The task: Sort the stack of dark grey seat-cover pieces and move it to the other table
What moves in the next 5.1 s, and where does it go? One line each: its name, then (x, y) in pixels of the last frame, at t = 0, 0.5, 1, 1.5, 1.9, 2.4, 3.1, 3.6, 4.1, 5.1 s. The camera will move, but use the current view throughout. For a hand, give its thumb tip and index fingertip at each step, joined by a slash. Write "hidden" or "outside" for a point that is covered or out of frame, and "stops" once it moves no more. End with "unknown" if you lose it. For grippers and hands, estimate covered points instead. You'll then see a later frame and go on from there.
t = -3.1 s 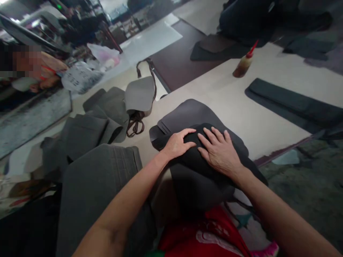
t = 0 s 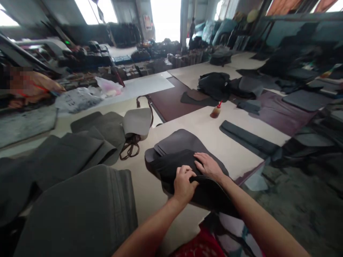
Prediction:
stack of dark grey seat-cover pieces: (188, 167) (190, 164) (196, 160) (193, 159) stops
left hand: (197, 180)/(197, 179) (200, 178)/(198, 177) (199, 181)/(196, 173) (198, 183)/(197, 174) (197, 184)/(195, 178) (199, 185)/(195, 181) (199, 185)/(198, 174) (198, 187)/(198, 169) stops
right hand: (196, 162)/(193, 157) (197, 162)/(194, 157) (210, 165)/(201, 162) (210, 167)/(205, 163) (217, 156)/(208, 166) (212, 161)/(219, 172) (209, 164)/(211, 171) (211, 161)/(210, 167) (210, 162)/(211, 171) (212, 167)/(210, 170)

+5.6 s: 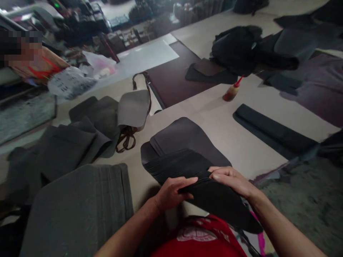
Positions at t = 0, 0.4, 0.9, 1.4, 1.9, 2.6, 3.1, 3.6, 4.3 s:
stack of dark grey seat-cover pieces: (189, 165) (189, 165) (189, 164) (189, 165) (189, 165) (189, 165) (189, 164) (190, 164) (191, 174)
left hand: (193, 198)/(196, 179) (194, 198)/(196, 180) (194, 198)/(196, 178) (194, 198)/(197, 181) (194, 199)/(197, 183) (193, 198)/(197, 185) (192, 198)/(197, 186) (193, 200)/(197, 185) (176, 218)/(154, 202)
right hand: (213, 176)/(216, 188) (213, 176)/(221, 187) (211, 178)/(215, 182) (212, 176)/(210, 184) (211, 180)/(208, 182) (216, 181)/(213, 191) (212, 184)/(209, 187) (213, 198)/(202, 177) (200, 237)/(182, 220)

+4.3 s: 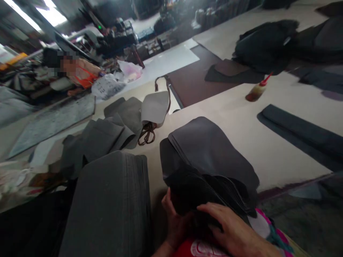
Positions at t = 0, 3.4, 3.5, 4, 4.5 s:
stack of dark grey seat-cover pieces: (208, 170) hidden (192, 200) (193, 206) (195, 194)

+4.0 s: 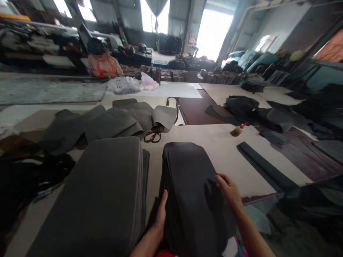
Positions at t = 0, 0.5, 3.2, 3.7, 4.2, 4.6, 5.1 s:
stack of dark grey seat-cover pieces: (194, 193) (193, 187) (201, 197) stops
left hand: (167, 191)/(185, 199) (177, 193)/(178, 194) (184, 203)/(183, 204) unknown
right hand: (217, 176)/(214, 176) (214, 173)/(213, 182) (220, 196)/(219, 196) stops

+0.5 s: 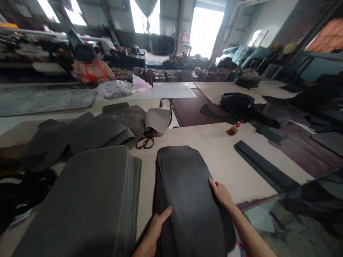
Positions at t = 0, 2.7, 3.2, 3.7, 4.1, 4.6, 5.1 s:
stack of dark grey seat-cover pieces: (189, 197) (198, 207) (197, 203) (199, 206) (198, 205) (196, 206) (195, 203)
left hand: (170, 206)/(173, 206) (179, 217)/(179, 216) unknown
right hand: (211, 179)/(211, 188) (218, 205)/(218, 203) (219, 205)/(219, 202) (219, 205)/(219, 203) (219, 204)/(219, 203) stops

